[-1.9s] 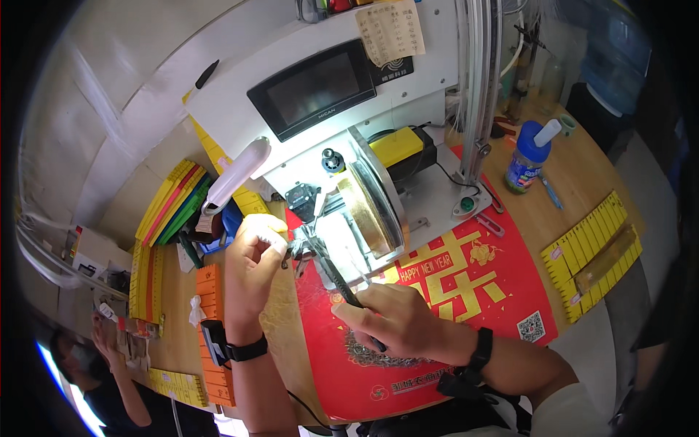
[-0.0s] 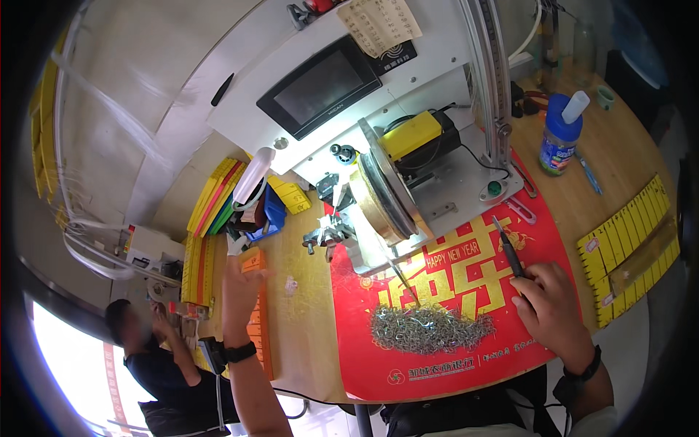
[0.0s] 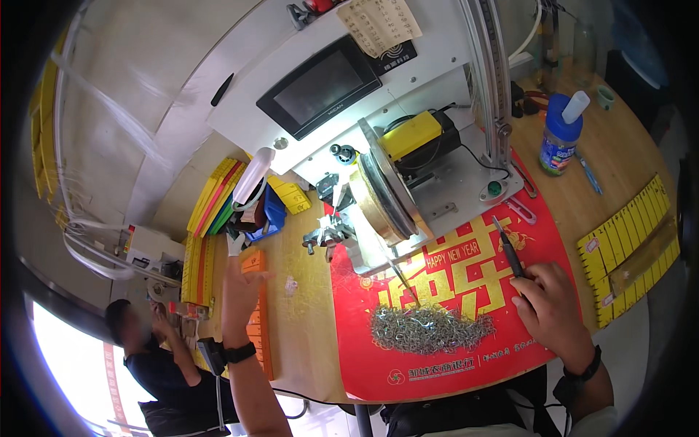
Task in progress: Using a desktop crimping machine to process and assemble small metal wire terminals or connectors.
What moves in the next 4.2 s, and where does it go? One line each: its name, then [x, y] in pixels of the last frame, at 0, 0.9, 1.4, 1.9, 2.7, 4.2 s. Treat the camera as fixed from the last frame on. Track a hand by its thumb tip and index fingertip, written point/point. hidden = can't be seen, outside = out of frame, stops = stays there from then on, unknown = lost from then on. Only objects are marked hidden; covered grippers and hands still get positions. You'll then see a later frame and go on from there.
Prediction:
small white glue bottle: [575, 107] [575, 107] [575, 107] [575, 107] [575, 107] [591, 121]
left hand: [261, 270]/[251, 252] [310, 233]/[313, 221] [315, 240]/[310, 232] [318, 242]/[321, 238] [332, 230]/[323, 220] [380, 277]/[369, 277]
right hand: [518, 301]/[519, 283] [535, 285]/[531, 267] [357, 252]/[351, 254] [351, 218]/[352, 224] [353, 215]/[346, 223] [597, 117]/[587, 106]

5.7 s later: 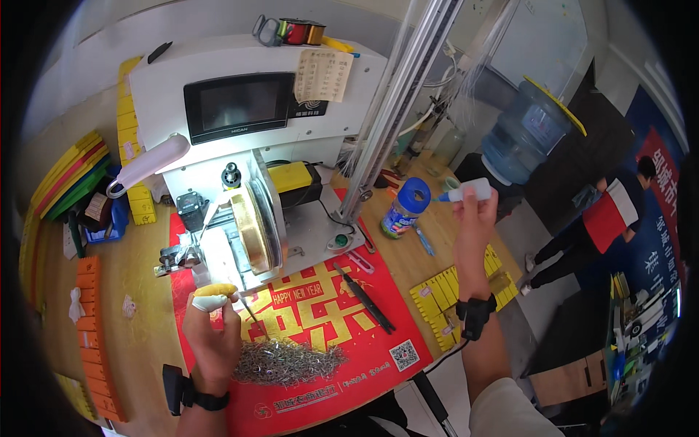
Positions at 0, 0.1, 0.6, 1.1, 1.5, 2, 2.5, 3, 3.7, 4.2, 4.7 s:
black utility knife: [366, 300] [366, 300] [366, 300] [366, 300] [364, 296] [374, 300] [307, 328] [304, 325] [287, 318] [251, 336] [308, 331]
small white glue bottle: [470, 191] [462, 184] [429, 188] stops
left hand: [228, 306]/[225, 300] [228, 305]/[226, 300] [231, 301]/[228, 298] [234, 302]/[228, 299] [226, 297]/[225, 295] [233, 302]/[229, 302] [239, 302]/[233, 302] [238, 303]/[234, 305] [239, 305]/[231, 303] [222, 307]/[209, 298] [219, 302]/[213, 293]
right hand: [473, 187]/[471, 187] [458, 181]/[460, 180] [348, 365]/[346, 320] [306, 391]/[276, 335] [357, 324]/[364, 288] [391, 319]/[394, 305] [303, 363]/[299, 348] [299, 367]/[294, 358] [282, 349]/[273, 338] [266, 350]/[267, 344] [346, 364]/[341, 354]

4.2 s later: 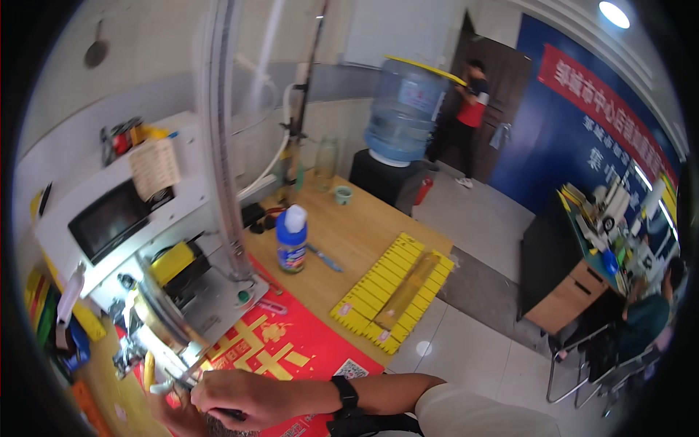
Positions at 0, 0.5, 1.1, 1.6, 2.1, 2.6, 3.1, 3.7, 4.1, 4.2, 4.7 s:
black utility knife: [213, 404] [249, 383] [286, 358] stops
small metal hook with clear line: hidden hidden hidden hidden [166, 341] [176, 349] [315, 305] [277, 120] outside outside outside
left hand: [183, 388]/[169, 384] [177, 385]/[166, 378] [152, 340]/[147, 333] [152, 335]/[146, 322] [154, 349]/[158, 340] [169, 359]/[163, 346] [297, 322]/[293, 275] [337, 365]/[354, 324] [302, 374]/[304, 343] [300, 377]/[301, 347] [302, 373]/[305, 344]
right hand: [216, 412]/[210, 407] [295, 403]/[282, 397] [222, 315]/[212, 304] [181, 296]/[181, 292] [181, 336]/[170, 327] [197, 348]/[187, 341] [321, 304]/[317, 303] [387, 103]/[384, 107] outside outside outside

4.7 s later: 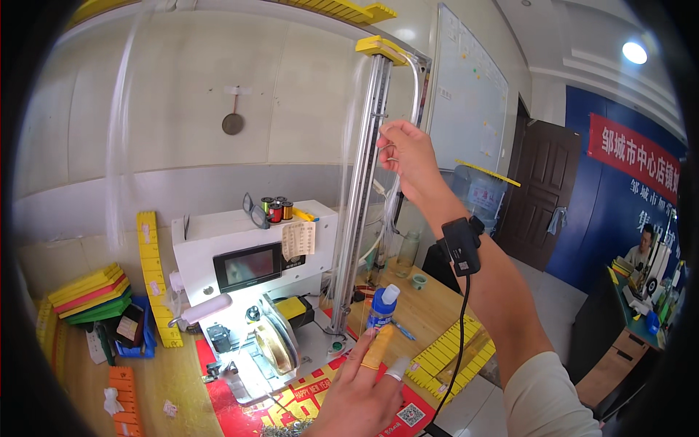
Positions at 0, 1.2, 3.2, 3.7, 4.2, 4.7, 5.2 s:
left hand: [392, 386]/[403, 362] [421, 406]/[428, 390] unknown
right hand: [384, 129]/[381, 131] [488, 373]/[489, 376] outside outside outside outside [369, 417]/[369, 410]

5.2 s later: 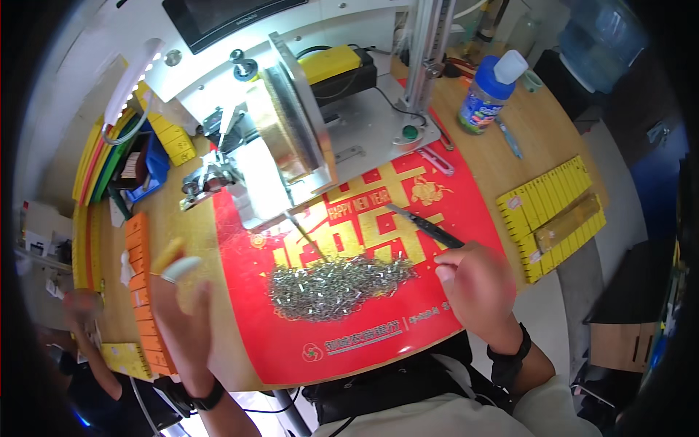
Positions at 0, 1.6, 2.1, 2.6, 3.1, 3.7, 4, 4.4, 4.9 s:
small metal hook: hidden [412, 276] [415, 268] [412, 277] [410, 282] [418, 280] [415, 289] [207, 186] [205, 158]
left hand: [209, 286]/[191, 258] [393, 295]/[395, 267] [386, 280]/[393, 270] [401, 288]/[408, 271] [401, 292]/[405, 281] [405, 294]/[411, 278] [400, 301]/[408, 290] [201, 203]/[194, 189] [196, 168]/[194, 151]
right hand: [436, 277]/[440, 265] [420, 284]/[422, 274] [427, 277]/[424, 263] [425, 284]/[418, 272] [418, 288]/[419, 274] [422, 286]/[426, 279] [418, 292]/[423, 283] [463, 253]/[462, 235] [321, 302]/[305, 278]

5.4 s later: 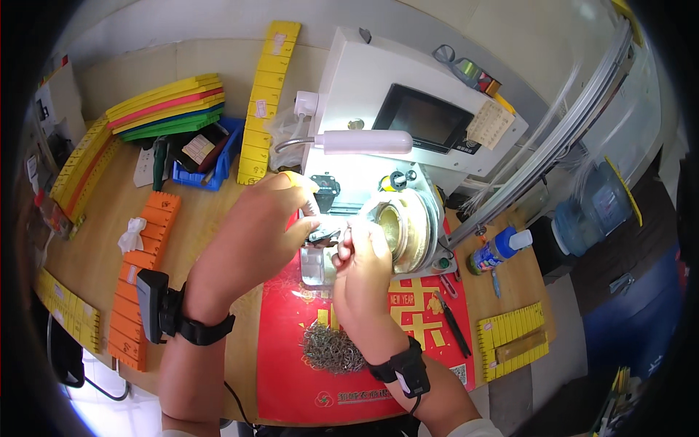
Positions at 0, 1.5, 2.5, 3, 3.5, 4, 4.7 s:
left hand: [316, 223]/[300, 215] [293, 246]/[279, 232] [295, 264]/[274, 256] [287, 263]/[268, 251] [255, 242]/[247, 241] [272, 247]/[264, 245] [327, 274]/[312, 269]
right hand: [360, 222]/[352, 227] [341, 231]/[342, 234] [349, 307]/[348, 312] [365, 333]/[354, 323] [600, 215]/[591, 209] [592, 193]/[588, 192] [593, 168]/[586, 167]

